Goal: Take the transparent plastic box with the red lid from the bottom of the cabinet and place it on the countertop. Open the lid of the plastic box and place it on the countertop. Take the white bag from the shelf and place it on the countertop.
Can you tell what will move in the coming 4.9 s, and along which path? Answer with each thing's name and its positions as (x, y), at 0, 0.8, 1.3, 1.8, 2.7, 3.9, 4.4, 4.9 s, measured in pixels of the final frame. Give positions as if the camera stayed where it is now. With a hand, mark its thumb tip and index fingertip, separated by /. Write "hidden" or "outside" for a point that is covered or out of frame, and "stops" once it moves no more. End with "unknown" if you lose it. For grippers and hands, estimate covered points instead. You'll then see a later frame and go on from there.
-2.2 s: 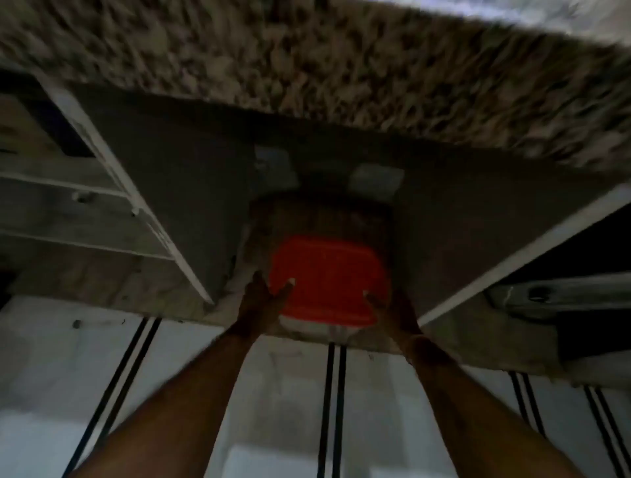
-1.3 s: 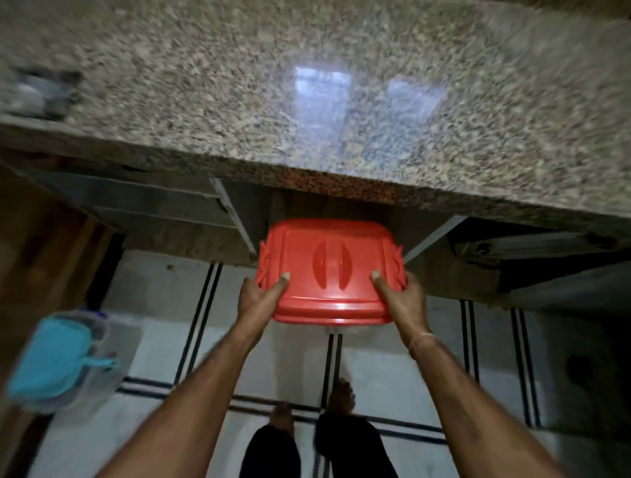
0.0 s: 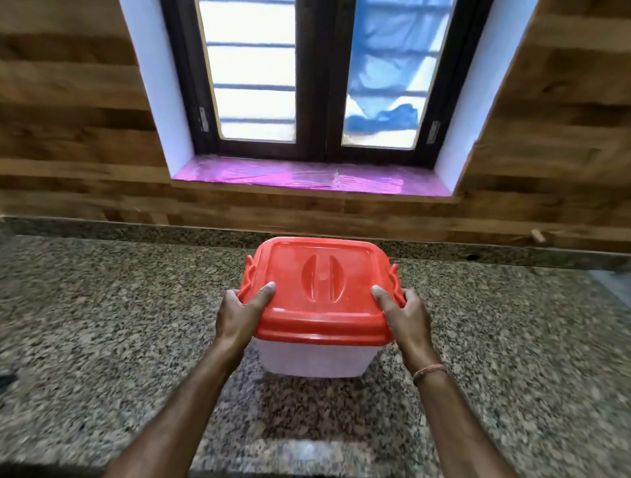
transparent plastic box: (319, 347) (309, 300) stops
red plastic lid: (322, 286) (318, 283) (318, 283) (317, 279) (480, 298) (414, 357) (443, 345) (443, 345)
left hand: (274, 281)/(251, 293) (240, 270)/(251, 286) (273, 260)/(264, 255) (272, 256)/(247, 247) (413, 282)/(383, 269) (407, 280)/(373, 263) (241, 225)/(216, 204) outside
right hand: (373, 285)/(385, 290) (364, 252)/(372, 267) (395, 282)/(385, 292) (371, 253)/(377, 258) (555, 306)/(561, 290) (471, 327)/(488, 319) (298, 197)/(305, 192) outside

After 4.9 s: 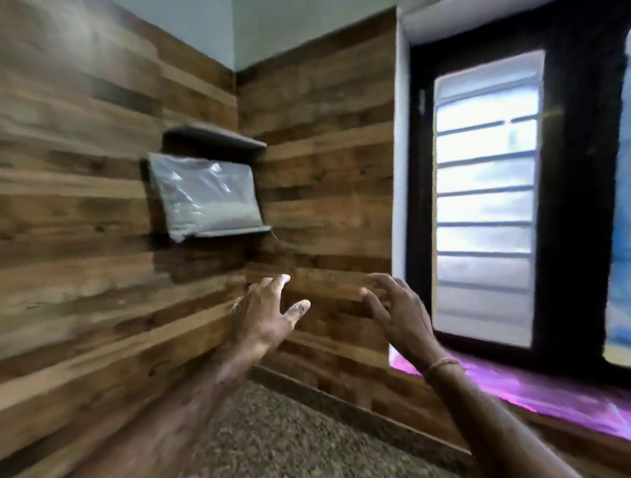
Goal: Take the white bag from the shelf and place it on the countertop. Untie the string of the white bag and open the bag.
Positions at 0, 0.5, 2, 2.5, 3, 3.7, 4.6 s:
white plastic zip bag: (207, 197) (207, 197) (266, 243) outside outside outside outside
left hand: (311, 300)/(291, 274) (214, 197)/(198, 183) (255, 187)/(244, 189) (368, 411)/(347, 411) outside outside outside
right hand: (362, 292)/(365, 280) (249, 195)/(257, 191) (297, 203)/(304, 200) (415, 405)/(432, 401) outside outside outside

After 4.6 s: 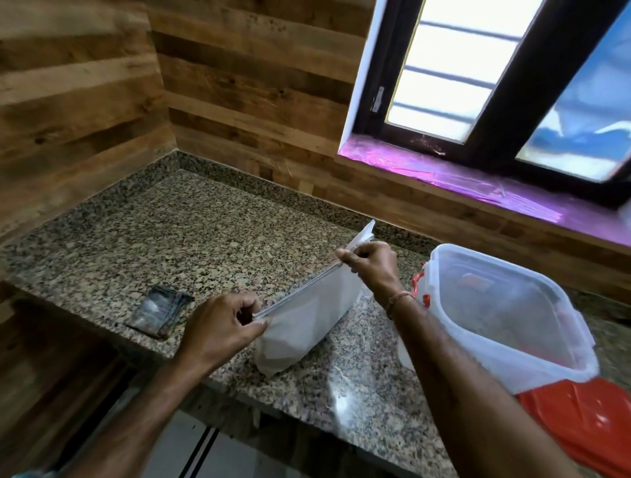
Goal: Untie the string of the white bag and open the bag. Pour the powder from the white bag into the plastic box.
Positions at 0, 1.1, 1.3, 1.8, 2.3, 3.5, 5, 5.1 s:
white plastic zip bag: (311, 310) (328, 298) (327, 300) (321, 298) (327, 305) (318, 328) (520, 256) (522, 260)
left hand: (271, 318)/(252, 324) (288, 316)/(272, 312) (291, 318)/(272, 319) (265, 294)/(279, 323) (293, 348)/(275, 319) (278, 339)/(281, 347) (465, 254)/(461, 240) (466, 257)/(463, 237)
right hand: (334, 250)/(347, 265) (366, 219)/(372, 230) (370, 216)/(372, 232) (363, 237)/(368, 237) (373, 239)/(378, 238) (339, 285)/(360, 285) (613, 228)/(568, 250) (621, 239)/(560, 254)

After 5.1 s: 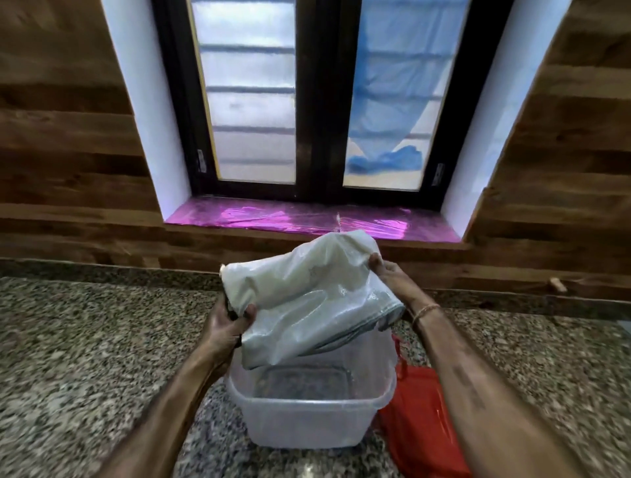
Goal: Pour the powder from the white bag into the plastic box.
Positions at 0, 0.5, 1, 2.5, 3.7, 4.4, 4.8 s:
white plastic zip bag: (310, 296) (303, 308) (302, 320) (300, 332) (303, 335) (306, 336) (309, 331)
left hand: (254, 310)/(251, 288) (238, 277)/(229, 286) (249, 297)/(232, 294) (231, 290)/(230, 289) (307, 260)/(305, 265) (360, 253)/(348, 248) (346, 245)/(341, 251)
right hand: (369, 255)/(357, 275) (357, 287)/(348, 295) (369, 254)/(345, 264) (361, 281)/(357, 270) (361, 298)/(353, 301) (345, 260)/(351, 269) (349, 308)/(354, 307)

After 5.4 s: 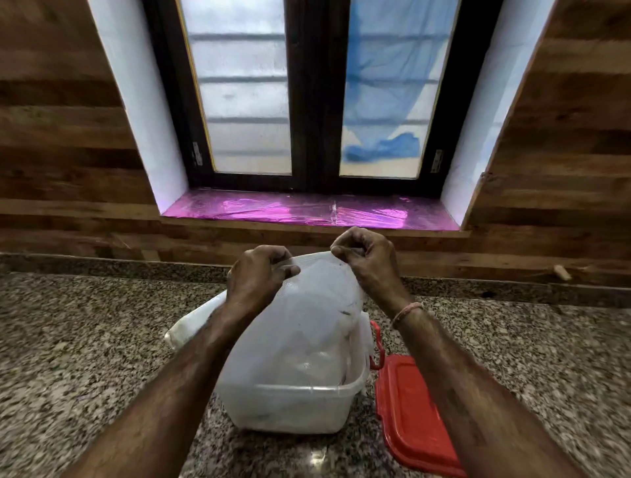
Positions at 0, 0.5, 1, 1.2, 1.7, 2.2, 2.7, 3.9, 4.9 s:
white plastic zip bag: (291, 320) (302, 317) (299, 317) (294, 307) (288, 304) (287, 308) (290, 299) (291, 294) (304, 275)
left hand: (297, 266)/(290, 268) (293, 279)/(280, 278) (267, 276)/(255, 275) (238, 279)/(217, 260) (193, 269)/(151, 243) (225, 299)/(208, 280) (221, 286)/(212, 285) (209, 261)/(205, 253) (224, 296)/(210, 306)
right hand: (334, 252)/(336, 249) (351, 267)/(352, 258) (284, 277)/(291, 268) (300, 255)/(304, 258) (263, 255)/(277, 260) (273, 257)/(278, 261) (340, 262)/(346, 265) (348, 299)/(349, 287) (358, 296)/(356, 290)

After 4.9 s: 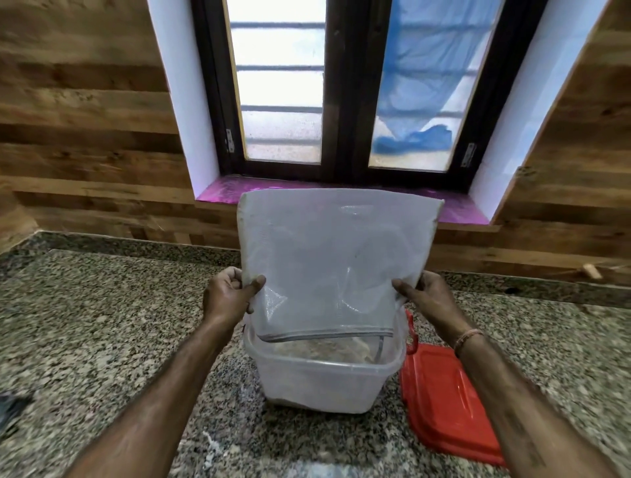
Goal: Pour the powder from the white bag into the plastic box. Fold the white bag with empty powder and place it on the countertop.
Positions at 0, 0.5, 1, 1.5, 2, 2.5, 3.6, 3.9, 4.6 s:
red plastic lid: (454, 402) (454, 402) (454, 402) (454, 402) (454, 402) (454, 402) (443, 397) (466, 387) (385, 282)
white plastic zip bag: (333, 262) (327, 244) (199, 304) (189, 378) (177, 381) (150, 376) stops
left hand: (267, 276)/(252, 285) (246, 242)/(239, 245) (92, 312)/(80, 316) (78, 382)/(62, 390) (111, 337)/(89, 327) (270, 281)/(252, 264) (426, 331)/(399, 319) (424, 330)/(398, 316) (333, 253)/(302, 239)
right hand: (394, 281)/(391, 276) (391, 244)/(389, 251) (224, 274)/(232, 278) (211, 353)/(228, 348) (188, 335)/(209, 315) (329, 279)/(335, 265) (462, 388)/(502, 397) (505, 374)/(519, 375) (437, 280)/(459, 273)

